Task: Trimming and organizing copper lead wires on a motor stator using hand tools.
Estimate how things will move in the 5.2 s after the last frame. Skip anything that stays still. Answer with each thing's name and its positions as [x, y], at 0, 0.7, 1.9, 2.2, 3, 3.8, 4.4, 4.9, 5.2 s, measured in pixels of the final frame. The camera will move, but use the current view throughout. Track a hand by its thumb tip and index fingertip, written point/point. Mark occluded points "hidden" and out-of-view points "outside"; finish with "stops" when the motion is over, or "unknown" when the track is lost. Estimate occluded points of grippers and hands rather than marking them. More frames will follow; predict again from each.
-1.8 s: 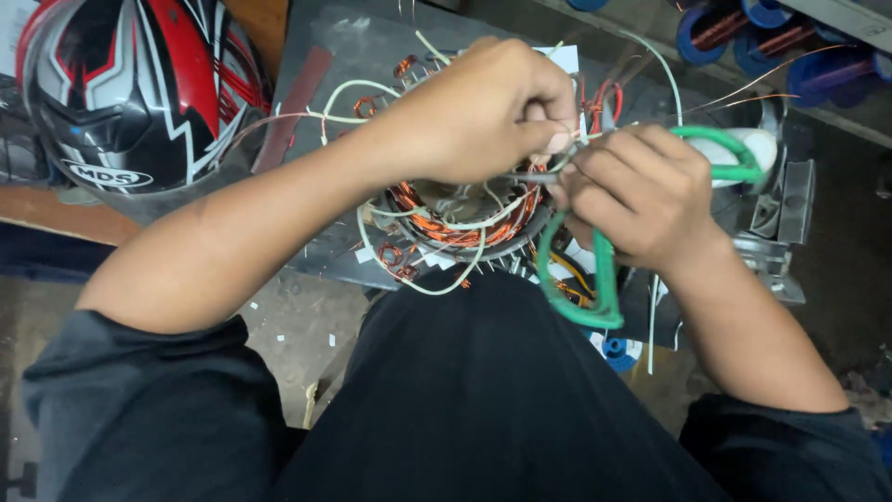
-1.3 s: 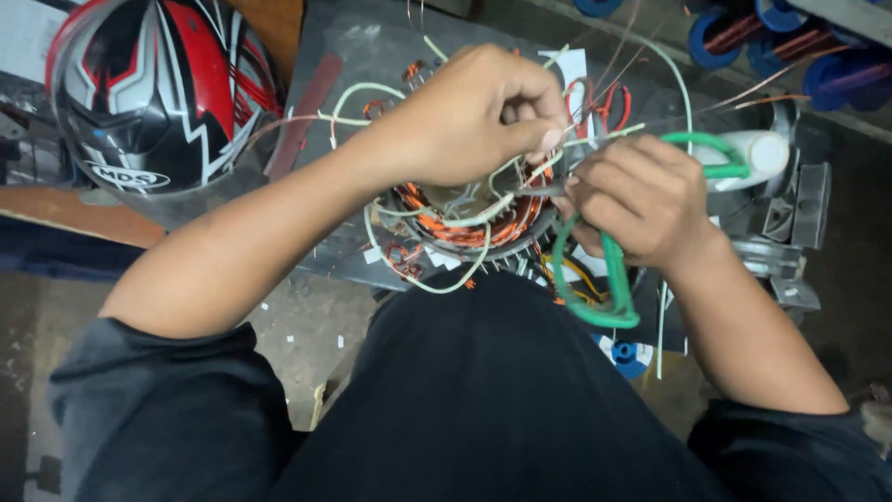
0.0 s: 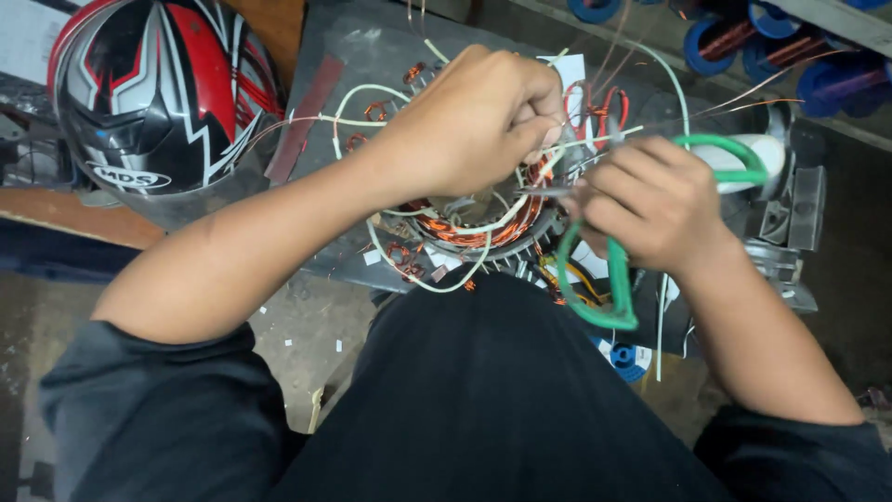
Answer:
green-handled scissors: [627, 223] [672, 279] [657, 263] [652, 268] [638, 284] stops
copper lead wire with short cream sleeve: [544, 167] [553, 185] [542, 196] [540, 186] [541, 192] [541, 197] [544, 199] [527, 223] [522, 222]
left hand: [551, 121]/[529, 141] [554, 221]/[520, 190] [518, 237]/[513, 216] [521, 242]/[509, 240] [497, 231]/[490, 241] [501, 232]/[499, 219] [502, 233]/[497, 219] [499, 231]/[490, 244] [499, 232]/[490, 247]
right hand: [565, 199]/[602, 207] [629, 237]/[649, 244] [664, 289]/[682, 262] [567, 248]/[562, 214] [499, 215]/[524, 216] [587, 182]/[589, 183] [514, 234]/[515, 210] [531, 201]/[516, 200] [513, 212]/[501, 203]

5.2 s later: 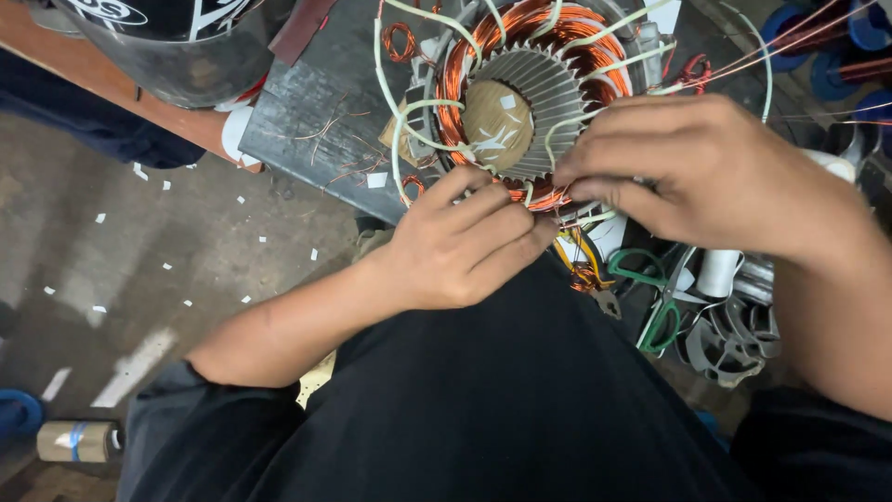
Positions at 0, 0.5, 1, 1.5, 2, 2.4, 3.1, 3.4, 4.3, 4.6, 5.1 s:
green-handled scissors: [655, 296] [655, 296] [655, 296] [655, 296] [655, 296] [655, 296] [655, 296] [676, 272] [755, 252] [760, 262] [775, 260]
copper lead wire with short cream sleeve: [585, 212] [583, 221] [594, 200] [604, 206] [564, 212] [601, 194] [634, 187] [642, 190] [646, 181] [646, 191] [656, 192]
left hand: [555, 217]/[538, 231] [550, 220]/[539, 227] [541, 215]/[532, 215] [542, 222]/[542, 219] [534, 210]/[534, 214] [544, 207]/[545, 192] [603, 164]/[596, 170] [603, 176]/[596, 178] [599, 154]/[596, 170] [606, 163]/[606, 183] [611, 166]/[616, 185]
right hand: [576, 197]/[565, 181] [569, 195]/[572, 193] [568, 247]/[564, 242] [573, 270]/[576, 255] [551, 173]/[566, 185] [596, 158]/[628, 132] [614, 300]/[627, 277] [639, 286]/[687, 272] [647, 223]/[659, 224] [640, 252]/[647, 249] [639, 232]/[658, 259]

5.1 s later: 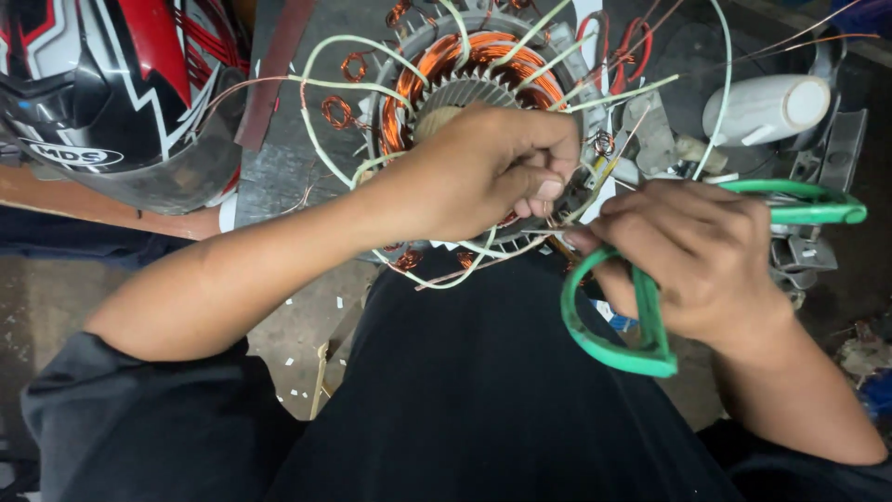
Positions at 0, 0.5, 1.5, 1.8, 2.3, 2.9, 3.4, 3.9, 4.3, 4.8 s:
green-handled scissors: [669, 254] [701, 267] [676, 267] [750, 267] [697, 252] [709, 255] stops
copper lead wire with short cream sleeve: [591, 188] [594, 175] [597, 175] [595, 175] [597, 172] [582, 179] [588, 193] [603, 205] [588, 188] [586, 221]
left hand: [544, 174]/[551, 193] [550, 156]/[548, 165] [554, 152]/[548, 165] [551, 161]/[552, 154] [547, 208]/[541, 200] [535, 228]/[528, 221] [529, 232]/[536, 223] [540, 264]/[541, 217] [542, 280]/[526, 211] [548, 270]/[571, 256]
right hand: [587, 229]/[617, 246] [612, 209]/[634, 226] [593, 235]/[618, 239] [691, 217]/[702, 226] [662, 209]/[663, 195] [539, 216]/[540, 220] [559, 261]/[563, 254] [708, 219]/[707, 206] [681, 263]/[701, 262] [663, 249]/[730, 244]

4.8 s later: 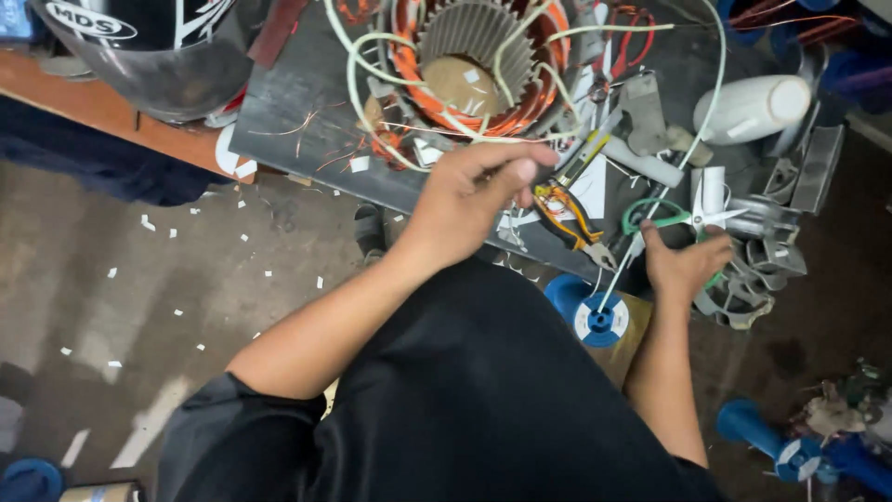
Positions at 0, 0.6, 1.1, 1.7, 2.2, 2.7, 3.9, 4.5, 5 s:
green-handled scissors: [686, 223] [728, 261] [646, 149] [619, 117] [718, 202] [703, 190] stops
yellow and black pliers: [573, 226] [573, 226] [573, 226] [573, 226] [573, 226] [559, 211] [670, 127] [656, 37] [605, 4]
copper lead wire with short cream sleeve: [571, 123] [567, 108] [557, 105] [565, 92] [576, 89] [576, 89] [549, 31] [539, 29] hidden
left hand: [529, 163]/[553, 150] [514, 159]/[534, 162] [517, 164]/[533, 171] [519, 155]/[542, 158] [448, 244]/[442, 241] [523, 253]/[506, 237] [505, 33]/[483, 54] [511, 46]/[492, 58] [505, 48]/[488, 65]
right hand: [643, 232]/[706, 232] [716, 277]/[732, 259] [639, 190]/[684, 139] [620, 169]/[655, 121] [712, 227]/[738, 221] [552, 231]/[579, 199] [725, 190]/[735, 87] [811, 117]/outside unknown

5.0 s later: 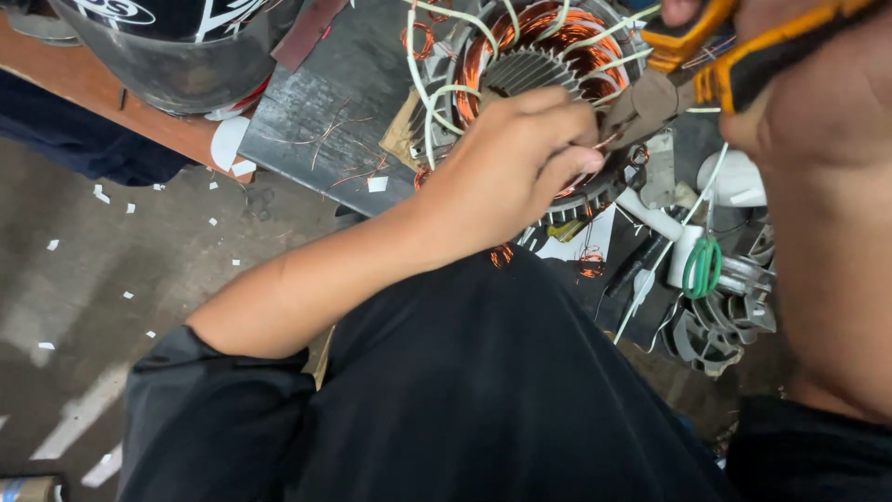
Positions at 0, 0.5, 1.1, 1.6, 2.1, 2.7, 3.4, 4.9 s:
yellow and black pliers: [673, 86] [629, 57] [782, 200] [760, 127] [594, 81] [858, 222] hidden hidden
copper lead wire with short cream sleeve: hidden hidden [630, 135] [628, 118] [626, 156] [622, 136] [616, 103] [641, 142]
left hand: [600, 151]/[575, 159] [578, 160]/[555, 162] [588, 168]/[587, 168] [590, 170]/[576, 174] [578, 188]/[551, 212] [595, 175]/[597, 168] [577, 138]/[571, 154] [574, 180]/[575, 185]

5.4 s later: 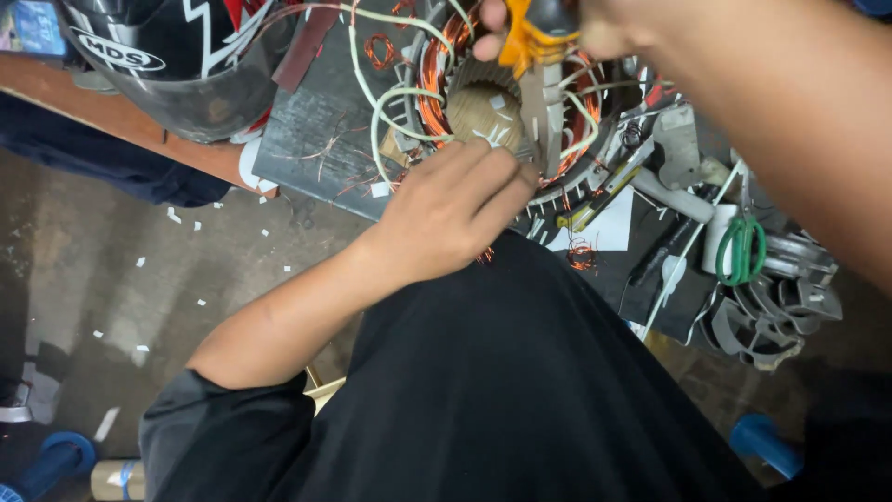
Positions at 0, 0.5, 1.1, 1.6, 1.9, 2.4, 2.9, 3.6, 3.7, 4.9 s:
yellow and black pliers: [541, 49] [820, 246] [788, 321] [782, 261] [699, 248] [695, 239] [553, 43] [799, 144] [837, 183] [697, 294]
copper lead wire with short cream sleeve: [590, 134] [611, 140] [628, 150] [593, 146] [576, 117] [581, 120] [587, 127] [603, 125] [608, 126] [605, 155]
left hand: [537, 173]/[518, 185] [543, 176]/[557, 187] [572, 195]/[583, 173] [546, 177]/[525, 179] [522, 161]/[510, 163] [525, 158]/[516, 160] [534, 163]/[514, 191] [565, 160]/[551, 146] [569, 154]/[552, 147] [547, 173]/[549, 166]
right hand: outside [783, 270]/[762, 217] [780, 306]/[761, 293] outside [803, 356]/[810, 322] [797, 319]/[823, 282] outside [846, 127]/[843, 98] [891, 140]/[886, 116] [637, 144]/[624, 147]

